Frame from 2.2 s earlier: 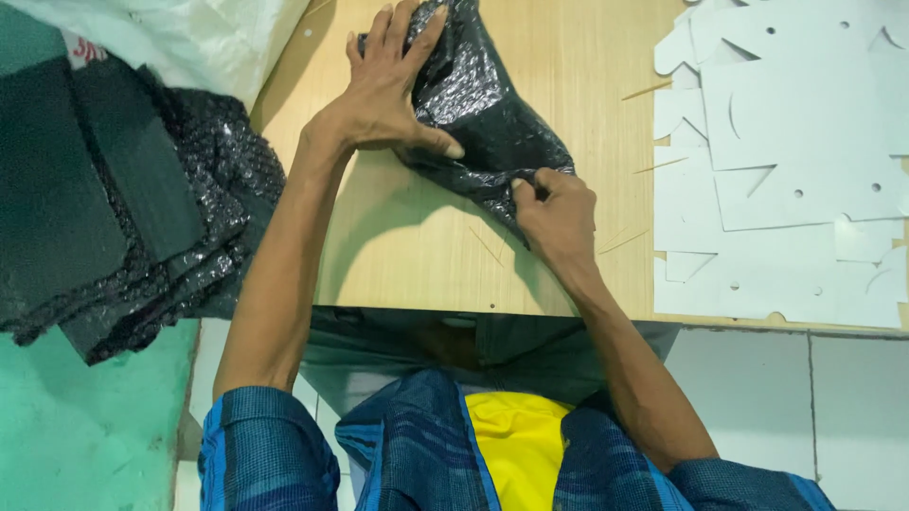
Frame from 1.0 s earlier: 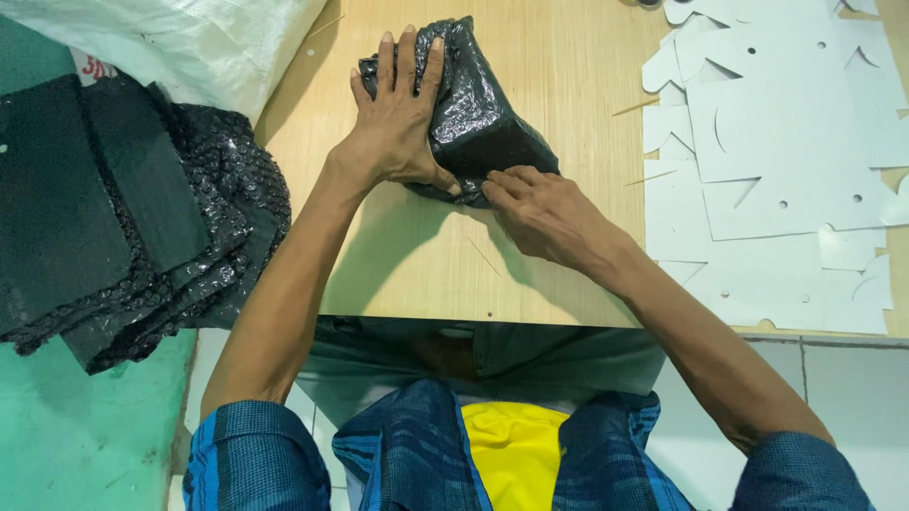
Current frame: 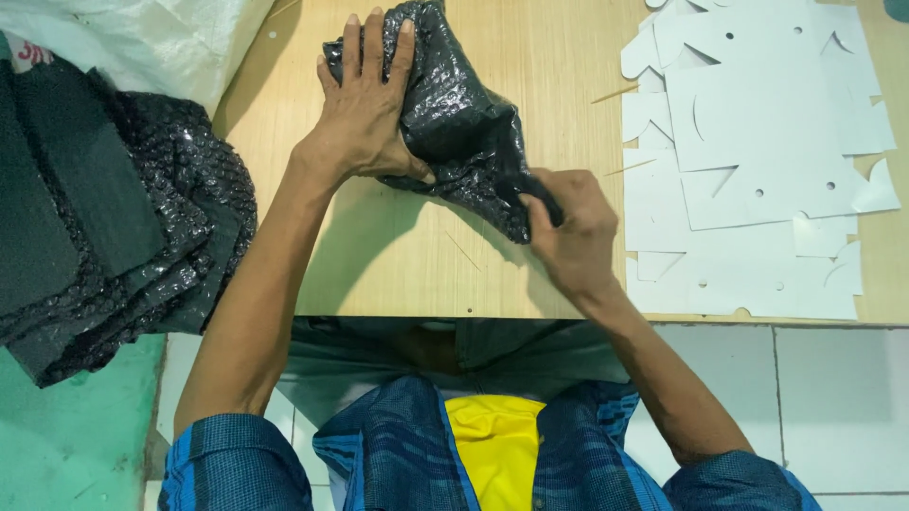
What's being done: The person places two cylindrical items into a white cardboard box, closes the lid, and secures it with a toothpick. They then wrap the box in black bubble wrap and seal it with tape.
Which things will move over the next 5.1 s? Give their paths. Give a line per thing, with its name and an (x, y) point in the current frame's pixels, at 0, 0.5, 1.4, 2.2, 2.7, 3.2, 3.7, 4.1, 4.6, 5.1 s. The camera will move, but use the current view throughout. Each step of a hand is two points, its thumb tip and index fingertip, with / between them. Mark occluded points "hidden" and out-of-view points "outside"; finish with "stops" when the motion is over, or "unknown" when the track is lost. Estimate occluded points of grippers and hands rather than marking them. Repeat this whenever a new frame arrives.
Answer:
box wrapped in black bubble wrap: (433, 99) (420, 99) (397, 118) (413, 119) (412, 120) (422, 128) (429, 125) (434, 125) (428, 115) (436, 108)
left hand: (434, 181)/(409, 24) (429, 184)/(403, 29) (411, 180)/(412, 47) (410, 146)/(401, 66) (415, 107)/(370, 11) (420, 110)/(401, 52) (441, 109)/(409, 61) (427, 101)/(411, 64) (428, 95)/(404, 60) (428, 89)/(400, 49)
right hand: (527, 194)/(532, 172) (498, 273)/(461, 235) (412, 131)/(392, 119) (406, 101)/(399, 78) (400, 95)/(398, 41) (408, 96)/(399, 67) (415, 87)/(410, 67) (423, 75)/(404, 61) (449, 52)/(442, 13) outside

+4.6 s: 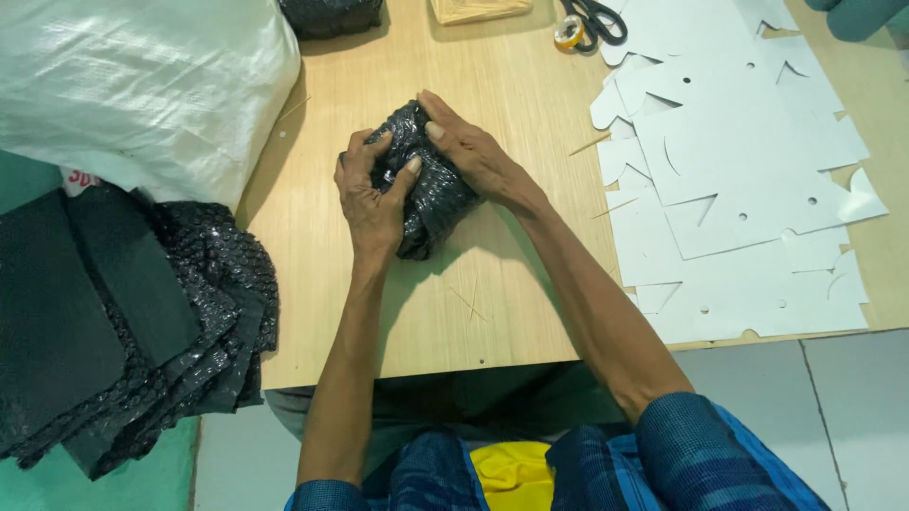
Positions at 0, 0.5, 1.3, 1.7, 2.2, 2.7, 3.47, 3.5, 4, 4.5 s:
box wrapped in black bubble wrap: (418, 179) (425, 171) (426, 174) (425, 181) (413, 185) (408, 198) (417, 200) (416, 199) (418, 195) (420, 185)
small yellow tape roll: (570, 33) (570, 33) (566, 39) (477, 90) (422, 125) (407, 138) (401, 139) (401, 139) (407, 134) (420, 147)
left hand: (415, 162)/(392, 136) (415, 157)/(388, 128) (415, 164)/(394, 137) (420, 168)/(395, 138) (415, 168)/(344, 118) (417, 167)/(362, 116) (417, 172)/(381, 130) (416, 171)/(374, 125) (424, 174)/(373, 120) (414, 174)/(392, 137)
right hand: (428, 127)/(420, 95) (481, 72)/(483, 61) (582, 34)/(574, 22) (479, 81)/(477, 65) (424, 118)/(412, 106) (406, 125)/(401, 122) (398, 142)/(387, 122) (398, 144)/(386, 121) (416, 135)/(390, 103) (419, 144)/(416, 137)

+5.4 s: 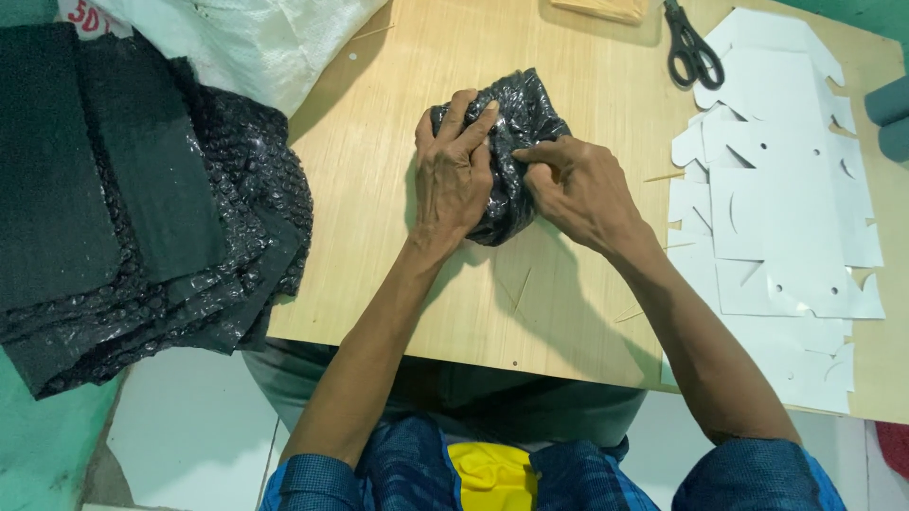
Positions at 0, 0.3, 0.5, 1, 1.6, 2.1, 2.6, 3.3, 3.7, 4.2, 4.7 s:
box wrapped in black bubble wrap: (500, 153) (496, 149) (492, 148) (496, 151) (495, 143) (496, 154) (539, 174) (551, 194) (543, 156) stops
small yellow tape roll: (537, 156) (540, 169) (536, 172) (541, 177) (543, 172) (544, 198) (518, 213) (518, 213) (518, 213) (461, 148) (457, 144)
black-handled scissors: (690, 48) (690, 48) (690, 48) (690, 48) (690, 48) (690, 48) (703, 48) (685, 66) (747, 51) (622, 165) (543, 250)
left hand: (477, 138)/(496, 106) (506, 135)/(493, 104) (500, 129)/(490, 102) (503, 138)/(494, 108) (505, 127)/(490, 95) (500, 134)/(497, 93) (523, 163)/(544, 120) (554, 138)/(576, 130) (468, 114)/(440, 62) (460, 150)/(456, 121) (452, 144)/(443, 133)
right hand: (541, 170)/(515, 155) (525, 164)/(509, 153) (527, 163)/(508, 147) (525, 170)/(516, 146) (531, 157)/(534, 143) (507, 154)/(532, 162) (706, 73)/(698, 85) (685, 102)/(705, 105) (727, 91)/(727, 100) (591, 231)/(580, 225) (563, 278)/(524, 319)

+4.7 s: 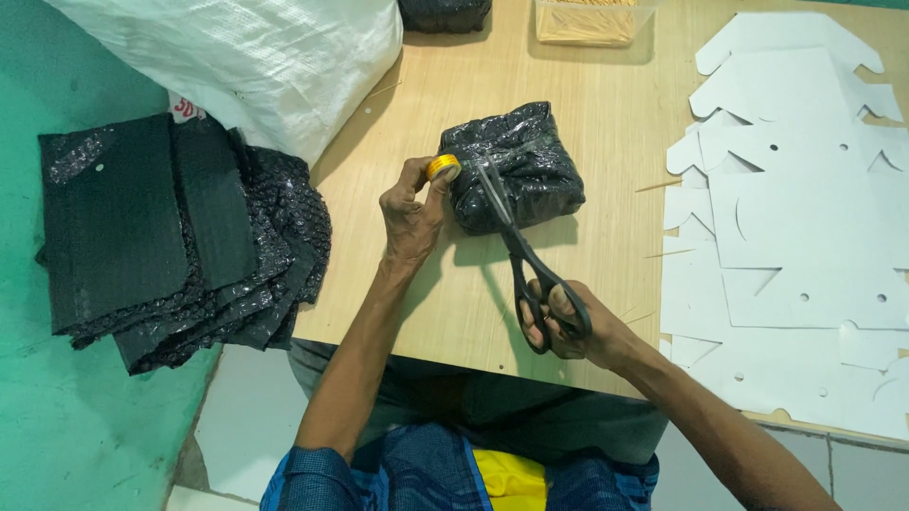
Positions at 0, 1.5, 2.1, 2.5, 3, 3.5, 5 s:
small yellow tape roll: (443, 169) (446, 168) (437, 168) (454, 150) (480, 157) (516, 176) (531, 177)
black-handled scissors: (523, 255) (485, 229) (519, 221) (656, 171) (648, 175) (671, 156) (671, 156)
left hand: (453, 170)/(445, 162) (452, 168)/(447, 168) (444, 166)/(442, 166) (464, 146)/(461, 138) (468, 131)/(471, 163) (522, 177)/(528, 173) (526, 180)/(538, 157)
right hand: (548, 281)/(521, 323) (509, 226)/(474, 284) (514, 262)/(509, 290) (653, 212)/(681, 228) (635, 185)/(646, 176) (547, 193)/(535, 178) (574, 175)/(564, 164)

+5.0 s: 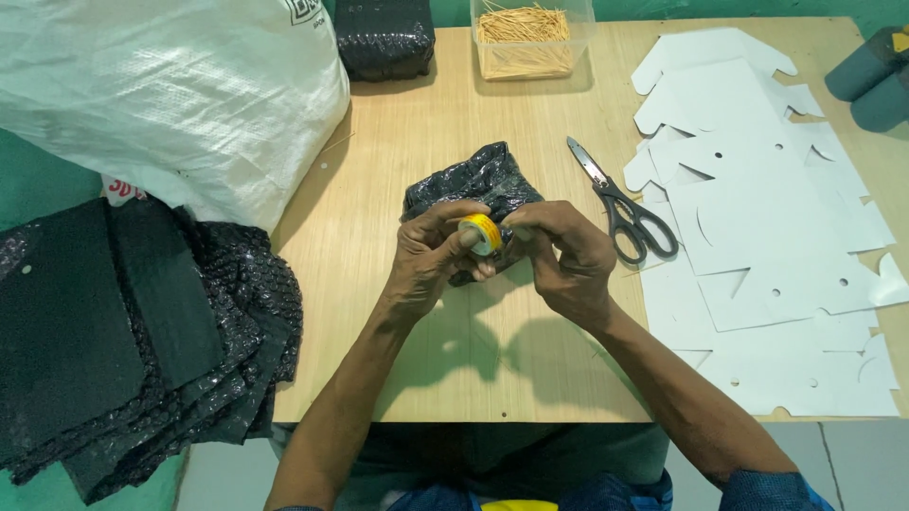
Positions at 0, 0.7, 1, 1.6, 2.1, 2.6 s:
small yellow tape roll: (480, 234) (473, 237) (478, 233) (616, 90) (586, 92) (577, 89)
left hand: (477, 232)/(485, 206) (462, 232)/(474, 210) (472, 235)/(466, 214) (424, 176)/(415, 154) (454, 193)/(436, 154) (437, 183)/(437, 153)
right hand: (523, 224)/(512, 217) (501, 254)/(489, 233) (492, 251)/(497, 213) (629, 83)/(637, 81) (602, 87)/(605, 79) (491, 257)/(471, 177)

